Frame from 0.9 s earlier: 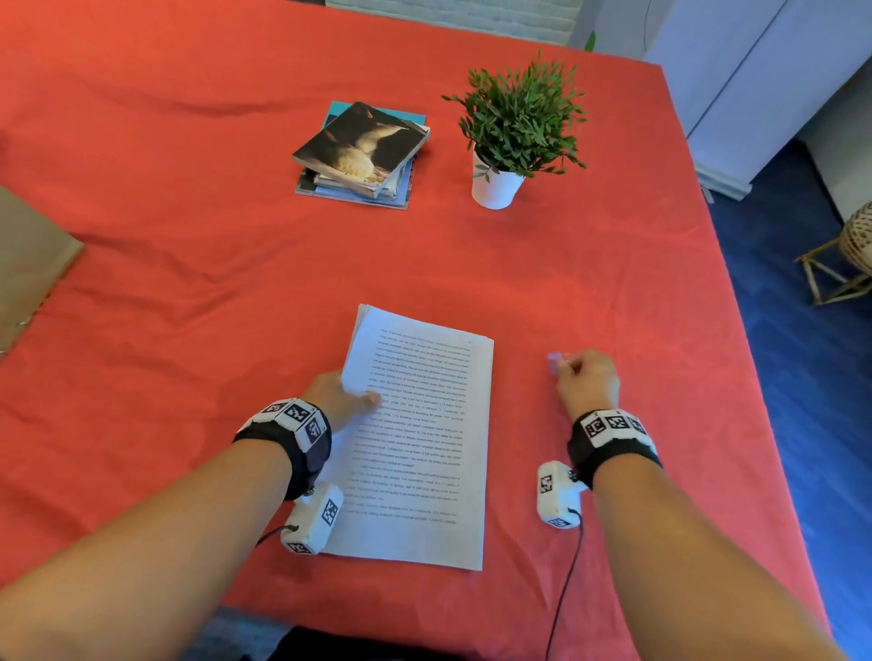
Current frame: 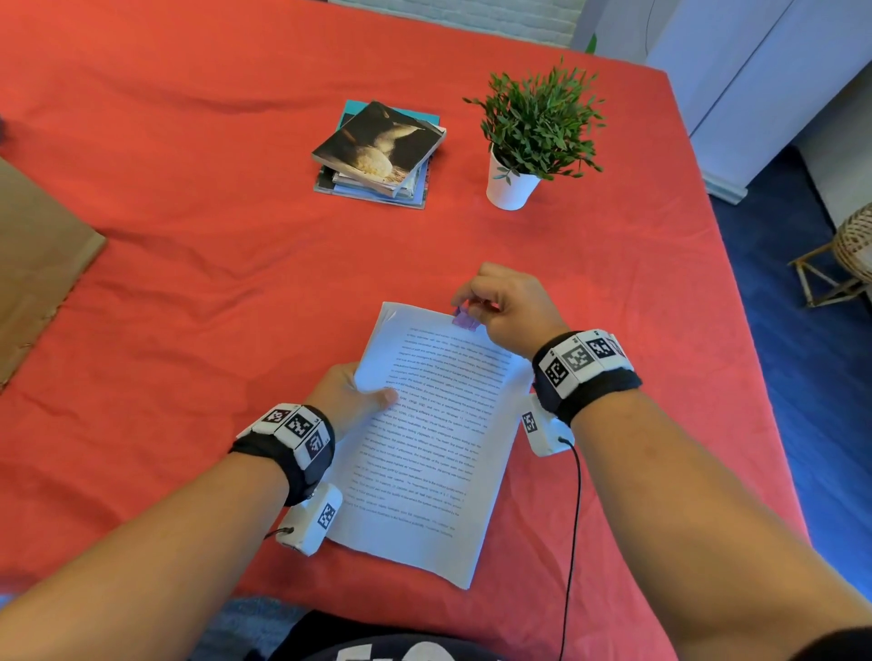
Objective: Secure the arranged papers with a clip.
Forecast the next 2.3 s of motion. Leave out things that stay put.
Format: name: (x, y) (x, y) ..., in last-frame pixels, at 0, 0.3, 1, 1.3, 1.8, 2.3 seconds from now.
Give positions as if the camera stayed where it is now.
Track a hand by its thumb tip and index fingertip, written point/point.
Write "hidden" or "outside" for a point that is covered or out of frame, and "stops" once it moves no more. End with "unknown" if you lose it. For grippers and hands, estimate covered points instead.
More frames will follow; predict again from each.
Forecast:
stack of printed papers: (425, 433) (424, 431) (441, 399) (423, 342) (459, 309) (394, 298)
purple binder clip: (466, 319) (464, 323) (484, 294) (413, 229) (463, 214) (395, 226)
left hand: (399, 392)/(401, 381) (397, 387)/(397, 374) (411, 359)/(416, 350) (387, 327)/(382, 317) (399, 359)/(392, 339) (300, 334)/(287, 320)
right hand: (473, 306)/(457, 307) (471, 308)/(449, 291) (470, 297)/(468, 255) (501, 333)/(516, 299) (527, 337)/(518, 341) (461, 343)/(446, 337)

